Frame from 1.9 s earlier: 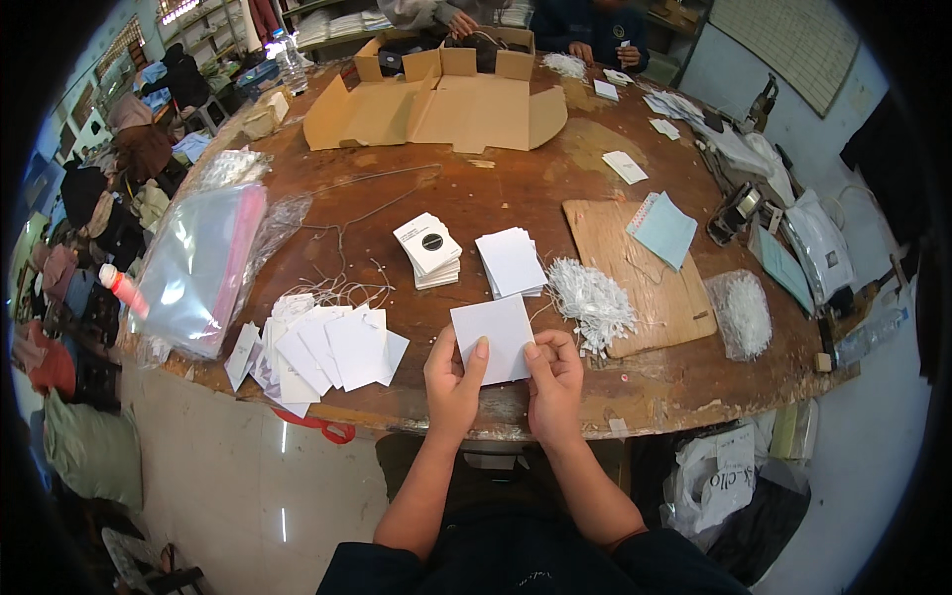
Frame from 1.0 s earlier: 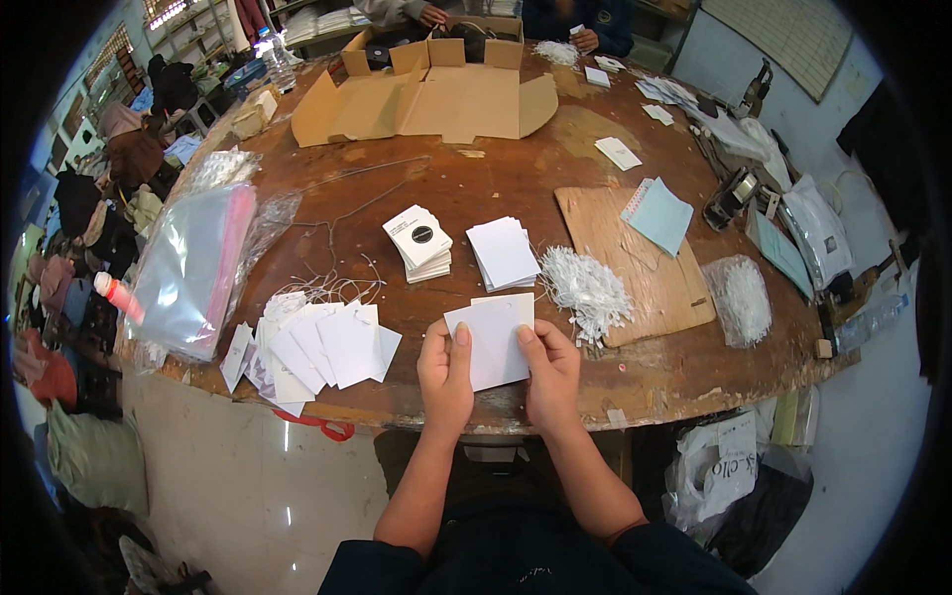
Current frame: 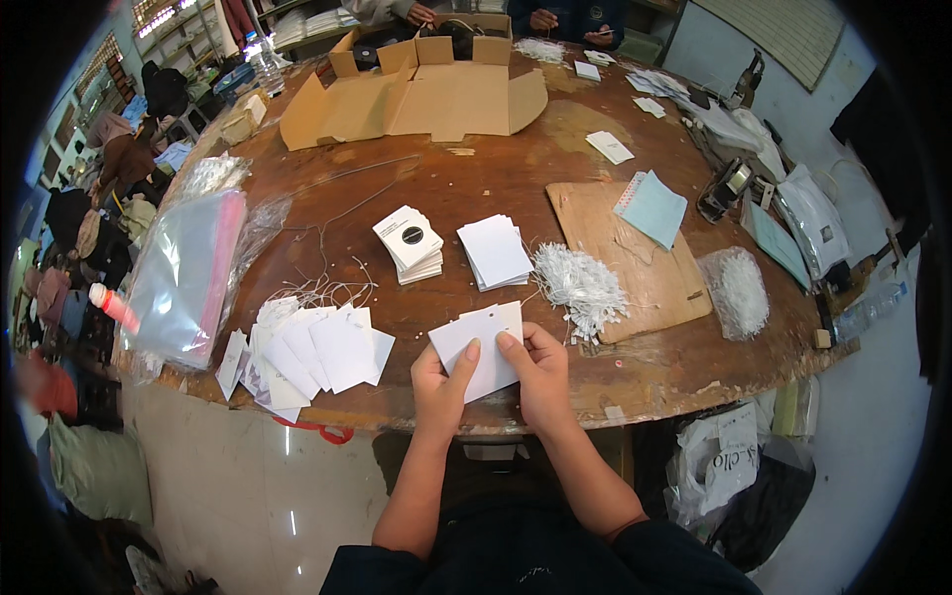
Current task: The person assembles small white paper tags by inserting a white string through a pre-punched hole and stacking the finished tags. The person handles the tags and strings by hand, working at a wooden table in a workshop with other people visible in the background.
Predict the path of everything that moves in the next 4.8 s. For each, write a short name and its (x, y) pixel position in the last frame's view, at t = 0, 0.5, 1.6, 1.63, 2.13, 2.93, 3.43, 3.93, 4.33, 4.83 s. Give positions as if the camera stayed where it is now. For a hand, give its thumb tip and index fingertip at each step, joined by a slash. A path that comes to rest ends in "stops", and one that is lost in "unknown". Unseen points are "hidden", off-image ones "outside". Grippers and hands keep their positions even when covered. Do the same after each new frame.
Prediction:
white paper tag set: (480, 350) (467, 351) (435, 359) (434, 359) (449, 355) (455, 354) (483, 361) (349, 353) (344, 346) hidden
pile of strung paper tags: (306, 351) (306, 351) (306, 351) (306, 351) (306, 351) (306, 351) (306, 351) (306, 351) (302, 347) (371, 309)
white tag string: hidden (577, 244) (498, 345) (498, 335) (467, 332) (495, 328) (512, 325) (385, 330) hidden hidden
left hand: (467, 343)/(469, 328) (457, 345)/(457, 334) (424, 354)/(427, 334) (421, 351)/(422, 333) (446, 352)/(443, 340) (460, 361)/(451, 344) (475, 384)/(478, 367) (314, 360)/(272, 345) (323, 368)/(287, 354) (400, 366)/(392, 346)
right hand: (500, 335)/(492, 333) (580, 241)/(584, 233) (521, 330)/(517, 342) (537, 317)/(535, 337) (476, 332)/(473, 326) (474, 329)/(475, 325) (515, 290)/(519, 313) (385, 376)/(396, 340) (360, 373)/(366, 335) (388, 321)/(383, 322)

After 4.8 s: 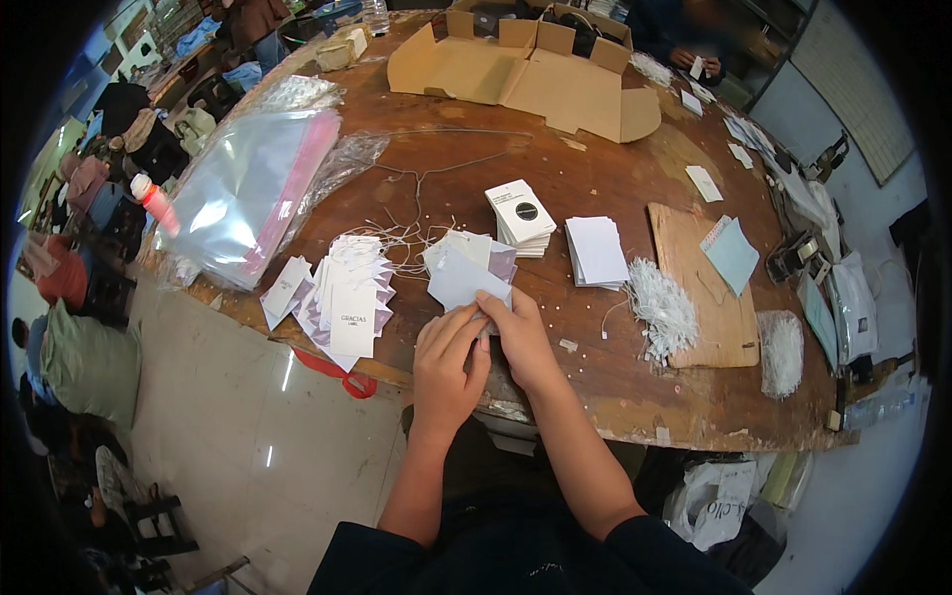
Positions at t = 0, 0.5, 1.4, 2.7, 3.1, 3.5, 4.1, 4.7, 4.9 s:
pile of strung paper tags: (467, 272) (460, 281) (481, 290) (455, 292) (372, 296) (351, 298) (357, 285) (358, 290) (354, 277)
left hand: (482, 338)/(479, 316) (444, 306)/(419, 278) (482, 340)/(455, 283) (364, 295)/(338, 268) (287, 304)/(277, 286) (293, 310)/(280, 280) (356, 316)/(346, 279) (348, 285)/(306, 273) (338, 264)/(307, 252)
right hand: (480, 289)/(469, 289) (476, 296)/(463, 284) (498, 280)/(477, 275) (476, 280)/(461, 281) (403, 281)/(412, 278) (378, 291)/(411, 253) (376, 318)/(391, 280) (376, 336)/(387, 287) (369, 321)/(378, 277)

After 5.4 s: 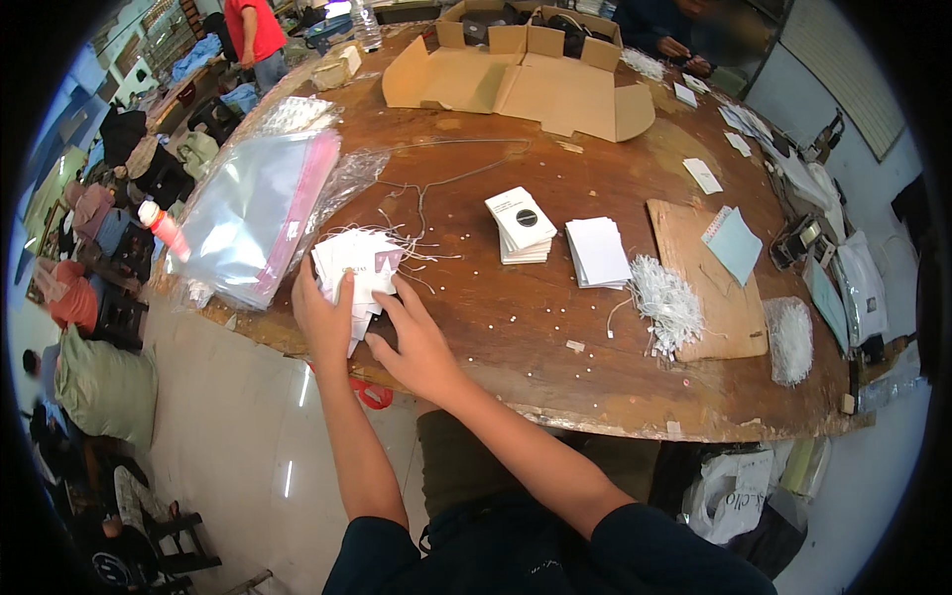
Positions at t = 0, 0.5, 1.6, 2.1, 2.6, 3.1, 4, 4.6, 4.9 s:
printed tag with black circle: (521, 217) (521, 217) (519, 218) (520, 300) (512, 303) (526, 315) (529, 316) (527, 313) (521, 304)
plain white tag: (598, 250) (598, 250) (598, 250) (598, 250) (598, 250) (593, 259) (599, 252) (612, 252) (593, 285)
left hand: (347, 273)/(305, 256) (509, 288)/(491, 252) (526, 253)/(521, 188) (536, 341)/(525, 284) (520, 304)/(481, 263) (533, 313)/(504, 280) (536, 313)/(508, 280) (526, 310)/(503, 278) (508, 304)/(495, 275)
right hand: (375, 340)/(378, 293) (525, 300)/(538, 273) (578, 274)/(602, 256) (586, 268)/(604, 256) (586, 270)/(607, 255) (575, 294)/(608, 271) (589, 284)/(614, 267) (609, 268)/(633, 260) (587, 317)/(605, 302)

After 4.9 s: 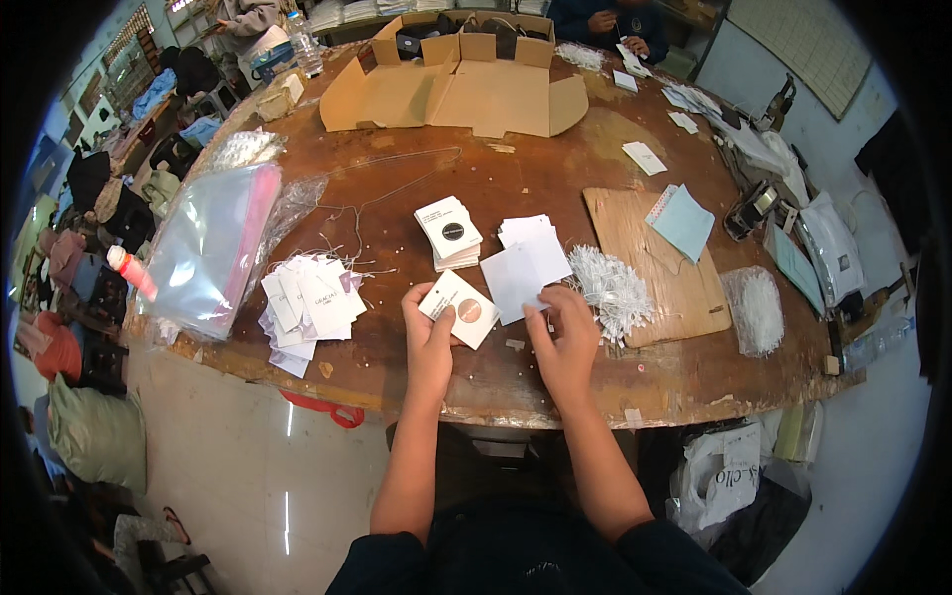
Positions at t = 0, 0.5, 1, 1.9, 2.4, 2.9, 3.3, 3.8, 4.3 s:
printed tag with black circle: (460, 309) (457, 310) (454, 294) (513, 294) (526, 300) (523, 301) (519, 304) (519, 307) (517, 326)
plain white tag: (522, 281) (510, 289) (494, 300) (481, 317) (490, 321) (486, 323) (482, 326) (482, 328) (482, 336)
left hand: (447, 310)/(432, 284) (445, 309)/(424, 290) (451, 303)/(448, 273) (470, 297)/(460, 274) (479, 302)/(477, 282) (486, 308)/(487, 303) (481, 313)/(483, 307) (479, 316)/(482, 308) (483, 323)/(484, 317)
right hand: (525, 314)/(542, 297) (534, 302)/(546, 306) (509, 319)/(516, 322) (517, 325)/(518, 317) (516, 327)/(528, 310) (513, 327)/(523, 312) (509, 332)/(518, 318) (509, 332)/(517, 317) (598, 305)/(602, 296)

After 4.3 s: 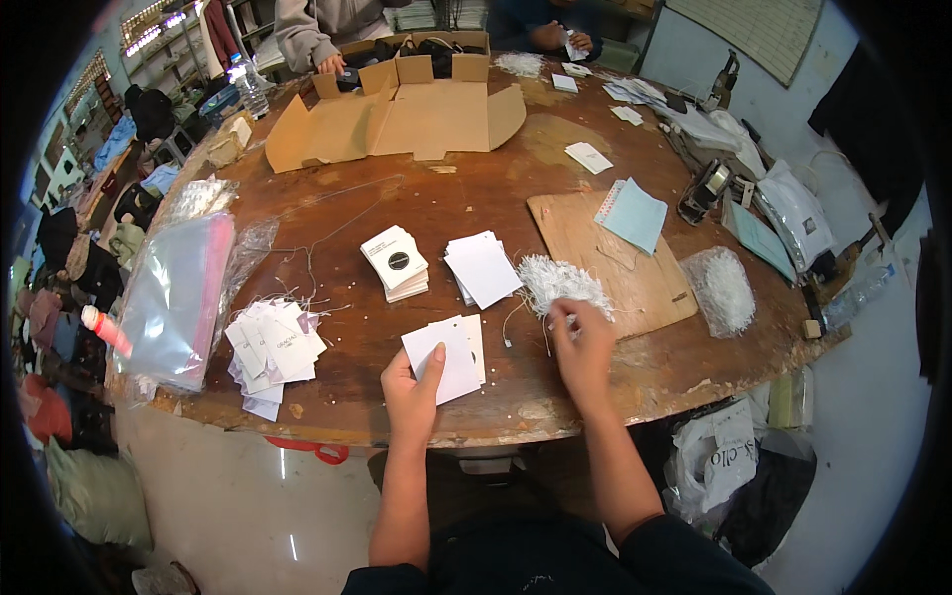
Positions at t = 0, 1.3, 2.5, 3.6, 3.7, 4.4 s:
printed tag with black circle: (474, 345) (507, 382) (516, 415) (436, 371) (437, 371) (429, 349)
plain white tag: (442, 360) (478, 392) (489, 411) (436, 372) (436, 372) (466, 384)
white tag string: (547, 333) (471, 340) (453, 362) (443, 338) (444, 338) (460, 337)
left hand: (440, 347)/(441, 340) (470, 372)/(479, 358) (492, 401)/(499, 389) (441, 366)/(437, 356) (442, 368)/(436, 357) (456, 377)/(456, 363)
right hand: (554, 313)/(557, 303) (495, 354)/(486, 338) (483, 363)/(479, 350) (460, 344)/(462, 344) (460, 344)/(463, 344) (470, 338)/(462, 344)

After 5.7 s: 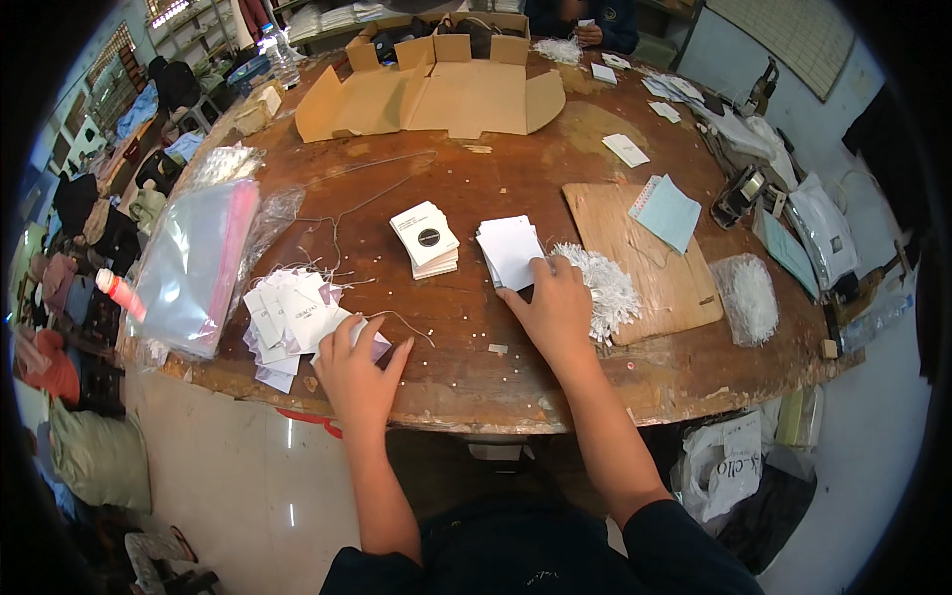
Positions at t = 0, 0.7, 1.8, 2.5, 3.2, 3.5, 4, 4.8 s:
printed tag with black circle: (353, 338) (336, 350) stops
printed tag with black circle: (424, 232) (441, 239) (476, 296) (441, 255) (438, 255) (504, 394) stops
printed tag with black circle: hidden hidden hidden hidden hidden (437, 254) (438, 285) (517, 286)
plain white tag: (512, 250) (515, 251) (528, 245) (527, 272) (521, 275) (511, 276) (532, 281) (498, 320)
left hand: (401, 342)/(377, 319) (445, 286)/(445, 215) (513, 338)/(465, 249) (445, 252)/(427, 212) (450, 278)/(426, 213) (462, 277)/(428, 219) (436, 293)/(387, 244) (486, 301)/(488, 285)
right hand: (506, 293)/(534, 271) (509, 293)/(534, 270) (523, 294)/(550, 267) (524, 317)/(547, 291) (521, 319)/(546, 294) (516, 322)/(540, 297) (523, 332)/(550, 300) (520, 323)/(536, 286)

